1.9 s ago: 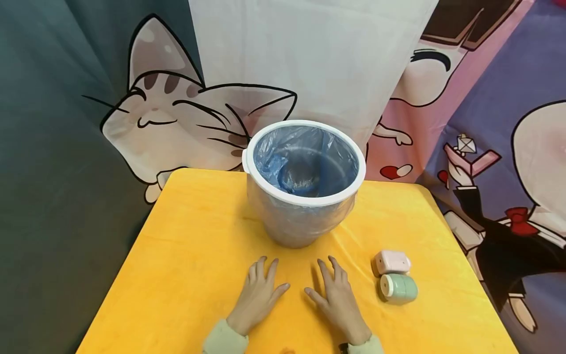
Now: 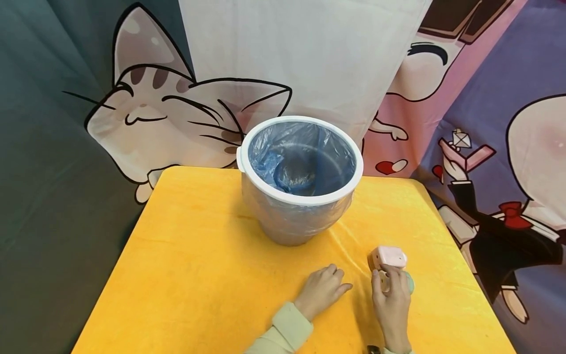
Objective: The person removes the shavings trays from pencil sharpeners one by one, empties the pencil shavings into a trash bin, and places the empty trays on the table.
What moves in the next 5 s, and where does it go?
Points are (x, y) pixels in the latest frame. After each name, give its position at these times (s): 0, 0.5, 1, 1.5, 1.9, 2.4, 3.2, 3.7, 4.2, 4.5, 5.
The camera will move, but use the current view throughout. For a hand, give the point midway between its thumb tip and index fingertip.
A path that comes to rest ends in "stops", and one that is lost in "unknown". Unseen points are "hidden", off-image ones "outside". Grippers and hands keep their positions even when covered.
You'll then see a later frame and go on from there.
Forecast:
green pencil sharpener: (396, 283) (394, 283) (394, 282) (393, 282) (393, 283) (387, 285) (381, 285) (379, 285) (379, 284) (378, 285) (387, 287)
left hand: (346, 287) (356, 284) (364, 285) (368, 283) (373, 288) (371, 291) (363, 292) (363, 293) stops
right hand: (379, 272) (393, 273) (394, 276) (392, 279) (394, 280) (387, 282) (379, 283) (377, 282) (378, 281) (378, 281) (387, 282)

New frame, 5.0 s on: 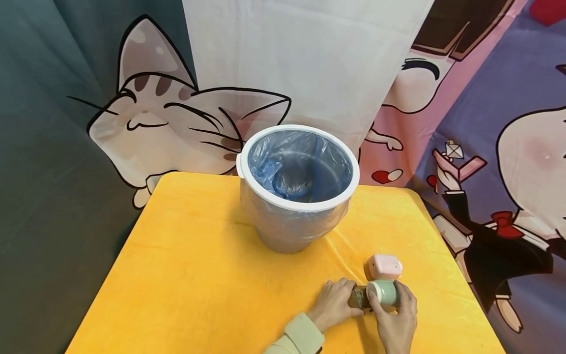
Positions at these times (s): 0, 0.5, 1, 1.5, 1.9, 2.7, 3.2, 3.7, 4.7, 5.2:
green pencil sharpener: (383, 293) (383, 294) (386, 293) (387, 293) (390, 296) (392, 296) (394, 296) (396, 305) stops
translucent shavings tray: (359, 297) (360, 297) (358, 297) (354, 297) (351, 297) (333, 297) (326, 295) (320, 293) (305, 286) (295, 279)
left hand: (360, 304) (360, 304) (355, 303) (352, 301) (349, 300) (331, 301) (324, 298) (316, 297) (301, 288) (291, 283)
right hand: (383, 288) (388, 290) (392, 290) (390, 290) (390, 291) (388, 293) (394, 287) (400, 279) (388, 257) (384, 246)

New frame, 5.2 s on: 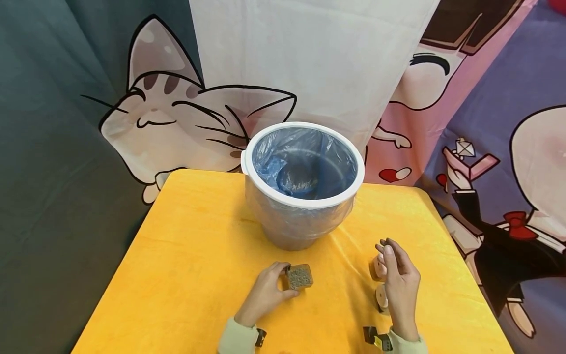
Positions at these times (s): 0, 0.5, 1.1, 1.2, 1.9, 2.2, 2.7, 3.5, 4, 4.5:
translucent shavings tray: (299, 276) (287, 275) (279, 273) (277, 272) (271, 272) (267, 273) (265, 272) (257, 271) (248, 268) (247, 262)
left hand: (294, 280) (283, 279) (273, 276) (273, 276) (266, 276) (262, 277) (259, 276) (250, 275) (242, 272) (239, 267)
right hand: (388, 245) (383, 229) (372, 207) (371, 205) (365, 188) (363, 184) (363, 178) (358, 177) stops

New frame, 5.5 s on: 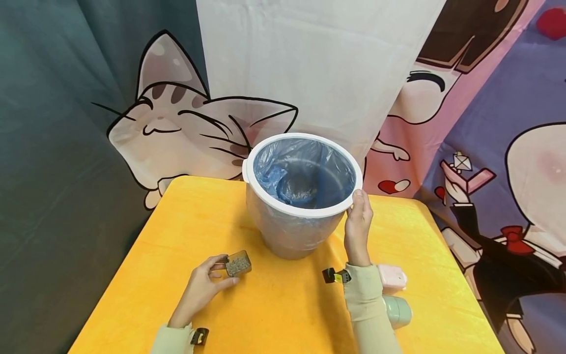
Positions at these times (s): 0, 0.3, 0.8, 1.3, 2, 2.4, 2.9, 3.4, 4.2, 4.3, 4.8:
translucent shavings tray: (237, 264) (235, 261) (234, 259) (230, 257) (226, 249) (223, 242) (221, 238) (222, 233) (221, 228) stops
left hand: (231, 268) (229, 265) (228, 262) (224, 261) (218, 252) (215, 246) (214, 242) (214, 237) (213, 233) stops

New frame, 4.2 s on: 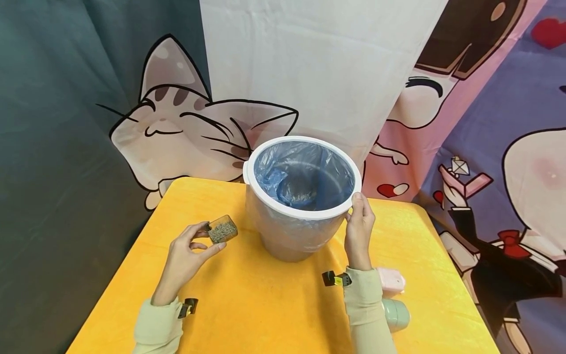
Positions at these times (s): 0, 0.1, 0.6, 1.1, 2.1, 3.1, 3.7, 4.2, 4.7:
translucent shavings tray: (222, 229) (221, 229) (222, 228) (220, 223) (223, 214) (224, 205) (228, 198) (231, 193) (237, 188)
left hand: (214, 234) (213, 234) (213, 233) (212, 228) (213, 219) (216, 209) (219, 202) (222, 196) (230, 192)

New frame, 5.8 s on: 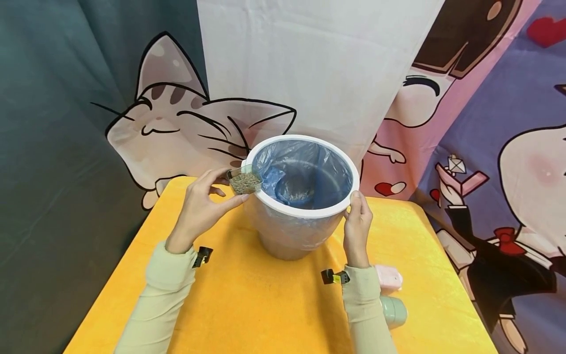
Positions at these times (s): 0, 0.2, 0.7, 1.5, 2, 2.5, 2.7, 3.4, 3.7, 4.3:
translucent shavings tray: (245, 180) (250, 178) (262, 174) (269, 171) (274, 170) (279, 171) (279, 172) (279, 169) (279, 170) (285, 175)
left hand: (239, 183) (244, 181) (256, 176) (267, 172) (274, 170) (277, 172) (278, 172) (281, 167) (282, 168) (288, 172)

